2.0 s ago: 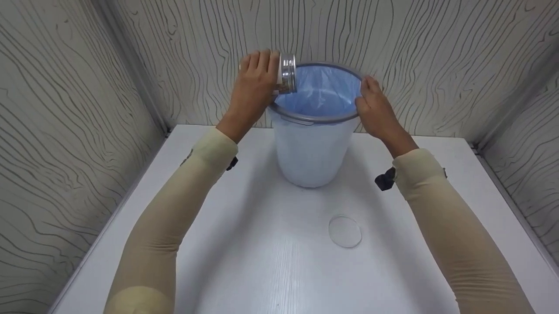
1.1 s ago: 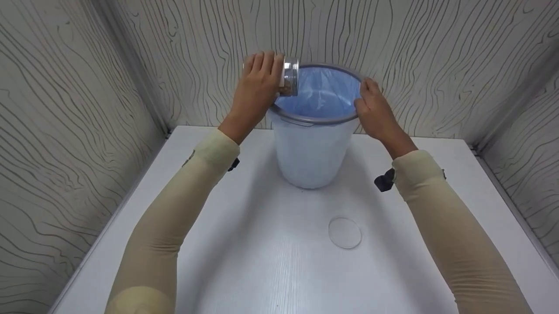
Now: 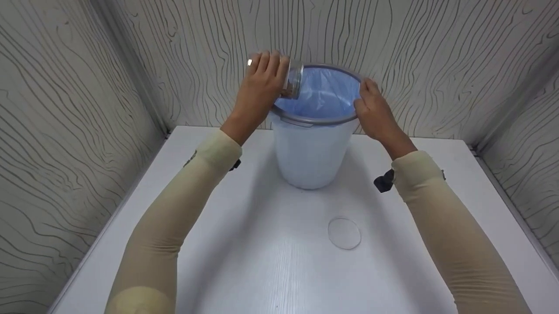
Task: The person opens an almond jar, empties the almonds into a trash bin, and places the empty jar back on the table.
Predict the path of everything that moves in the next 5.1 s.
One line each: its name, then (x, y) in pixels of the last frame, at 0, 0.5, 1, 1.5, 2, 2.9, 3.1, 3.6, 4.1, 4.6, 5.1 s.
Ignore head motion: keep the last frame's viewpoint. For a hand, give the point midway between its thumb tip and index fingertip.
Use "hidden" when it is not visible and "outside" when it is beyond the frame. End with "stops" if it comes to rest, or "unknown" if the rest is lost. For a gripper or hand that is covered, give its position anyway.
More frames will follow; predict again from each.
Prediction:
clear plastic jar: (279, 78) (279, 77) (281, 77) (282, 78) (283, 78) (285, 79) (286, 79) (287, 80) stops
left hand: (287, 80) (286, 79) (285, 79) (289, 81) (292, 82) (296, 84) (297, 83) (296, 80) (296, 81) (301, 82) (303, 88)

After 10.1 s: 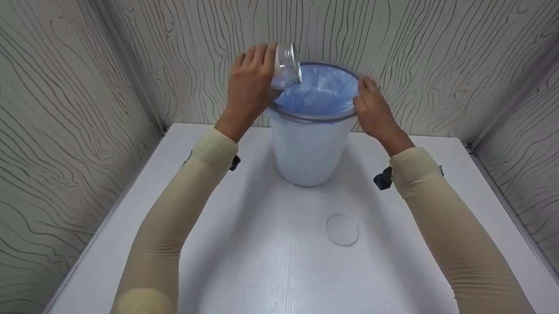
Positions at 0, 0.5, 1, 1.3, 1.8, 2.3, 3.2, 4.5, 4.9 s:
clear plastic jar: (274, 70) (277, 71) (276, 71) (274, 70) (274, 73) (274, 78) (269, 87) (271, 101) (271, 106)
left hand: (286, 73) (287, 78) (285, 78) (282, 78) (281, 80) (280, 86) (276, 97) (278, 111) (278, 116)

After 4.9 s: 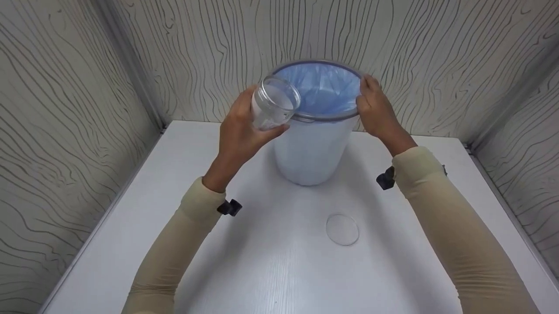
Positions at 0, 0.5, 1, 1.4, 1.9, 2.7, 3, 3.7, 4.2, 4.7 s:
clear plastic jar: (273, 105) (274, 117) (275, 124) (276, 133) (278, 148) (278, 158) (280, 164) (283, 176) (282, 182) (283, 187)
left hand: (280, 114) (282, 125) (283, 134) (284, 143) (286, 156) (287, 168) (289, 172) (292, 185) (293, 190) (294, 194)

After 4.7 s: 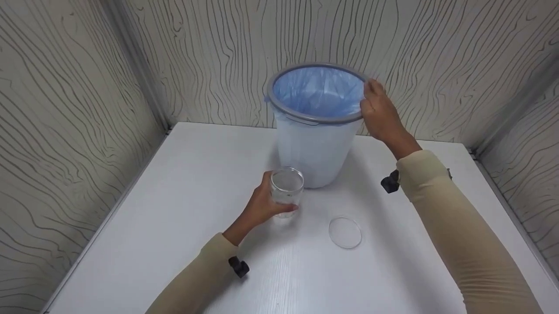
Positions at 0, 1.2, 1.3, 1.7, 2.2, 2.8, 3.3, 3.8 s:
clear plastic jar: (286, 189) (284, 198) stops
left hand: (296, 197) (294, 205) (293, 205) (293, 207) (290, 209) (287, 207) (272, 198) (263, 182)

